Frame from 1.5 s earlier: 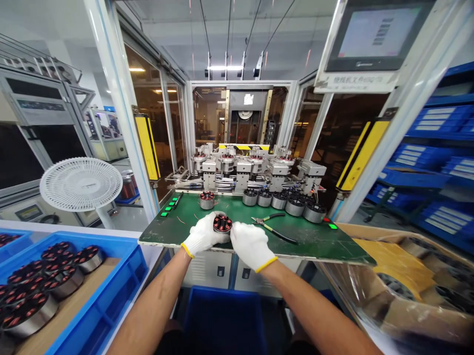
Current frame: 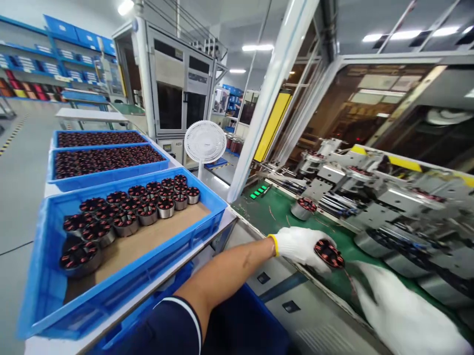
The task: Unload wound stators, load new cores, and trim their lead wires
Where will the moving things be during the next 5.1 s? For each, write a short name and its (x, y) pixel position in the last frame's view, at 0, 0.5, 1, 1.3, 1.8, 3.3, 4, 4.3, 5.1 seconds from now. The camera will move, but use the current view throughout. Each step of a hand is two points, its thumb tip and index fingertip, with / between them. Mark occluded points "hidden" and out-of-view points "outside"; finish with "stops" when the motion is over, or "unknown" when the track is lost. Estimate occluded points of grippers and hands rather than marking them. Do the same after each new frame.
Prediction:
copper-wound stator: (328, 256) (324, 256) (317, 255) (318, 256) (322, 259) (327, 253) (326, 260) (320, 261) (338, 273)
left hand: (331, 275)/(334, 252) (326, 275)/(332, 249) (310, 267)/(332, 253) (311, 267)/(335, 255) (326, 267)/(325, 232) (326, 266)/(330, 252) (333, 273)/(337, 252) (332, 270)/(330, 251) (339, 274)/(350, 282)

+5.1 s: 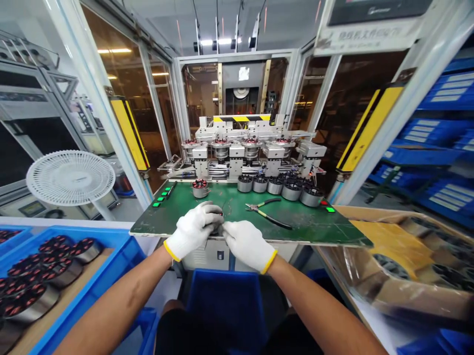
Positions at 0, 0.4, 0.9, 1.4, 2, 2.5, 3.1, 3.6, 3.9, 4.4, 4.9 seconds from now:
left hand: (215, 223)/(224, 223) (214, 224)/(224, 220) (219, 229)/(222, 228) (216, 238)/(219, 240) (211, 238)/(222, 233) (222, 202)/(228, 202) (219, 228)/(225, 222) (222, 220)/(224, 217) (222, 219)/(226, 214) (224, 221)/(222, 214) (225, 226)/(223, 213)
right hand: (225, 230)/(226, 234) (224, 222)/(224, 219) (231, 223)/(229, 221) (231, 220)/(227, 217) (229, 217)/(226, 214) (228, 231)/(228, 232) (227, 240)/(227, 240) (233, 230)/(233, 232) (225, 231)/(227, 229) (230, 234)/(232, 238) (232, 216)/(234, 213)

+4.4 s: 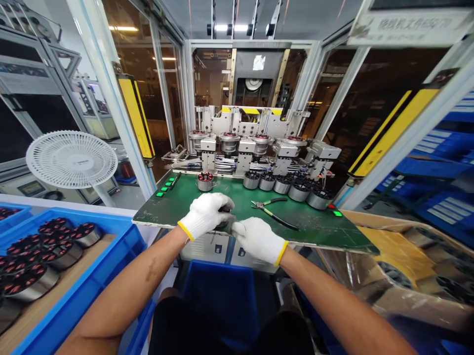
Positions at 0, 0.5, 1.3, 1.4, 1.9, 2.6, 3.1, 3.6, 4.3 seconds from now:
left hand: (231, 218)/(229, 210) (232, 223)/(231, 209) (226, 219)/(227, 197) (226, 222)/(226, 197) (227, 221)/(227, 198) (224, 223)/(226, 199) (222, 224)/(227, 203) (216, 224)/(229, 205) (231, 221)/(216, 201)
right hand: (236, 231)/(237, 235) (241, 213)/(242, 210) (225, 237)/(210, 221) (228, 215)/(222, 197) (230, 212)/(232, 223) (229, 204)/(234, 218) (229, 222)/(227, 225) (221, 226)/(220, 237) (243, 208)/(234, 198)

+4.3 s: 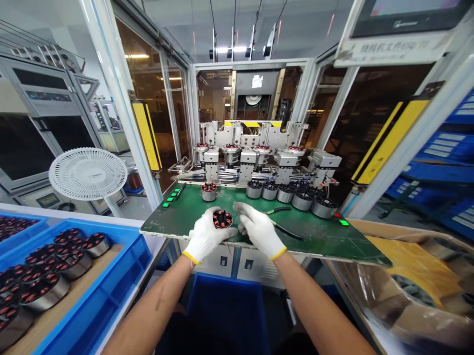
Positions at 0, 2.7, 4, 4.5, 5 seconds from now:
copper-wound stator: (222, 223) hidden (206, 327) (206, 332) (199, 340)
green-and-black-handled wire cutters: (278, 219) (278, 219) (252, 315) (249, 326) (259, 315)
right hand: (246, 217)/(237, 207) (234, 274)/(219, 252) (273, 317)/(236, 288) (260, 327)/(236, 315) (282, 324)/(247, 288)

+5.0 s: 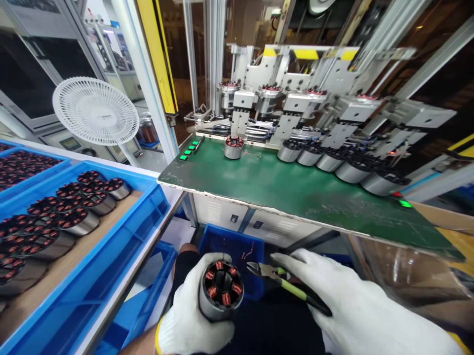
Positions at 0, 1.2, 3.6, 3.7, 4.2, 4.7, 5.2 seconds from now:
copper-wound stator: (221, 290) (228, 303) hidden hidden hidden hidden hidden
copper-wound stator: (234, 147) (234, 147) (234, 147) (234, 147) (239, 155) (255, 178) (254, 178)
green-and-black-handled wire cutters: (285, 280) (266, 274) hidden (292, 182) (323, 184) hidden hidden
left hand: (212, 323)/(219, 258) (225, 336)/(231, 269) (162, 138)/(151, 108) (215, 142)/(211, 125) (247, 163)/(238, 157) (262, 191)/(255, 181) (262, 185)/(255, 178)
right hand: (316, 297)/(278, 256) (304, 292)/(260, 251) unknown

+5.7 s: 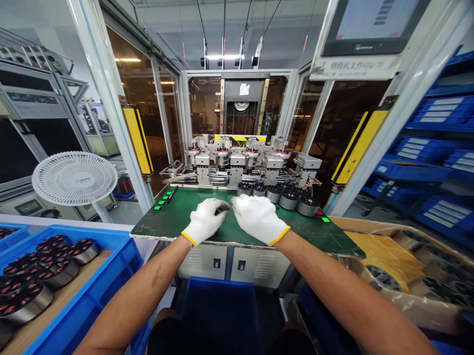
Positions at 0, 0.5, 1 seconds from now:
right hand: (235, 205)/(238, 207) (227, 202)/(228, 203) (228, 203)/(229, 207)

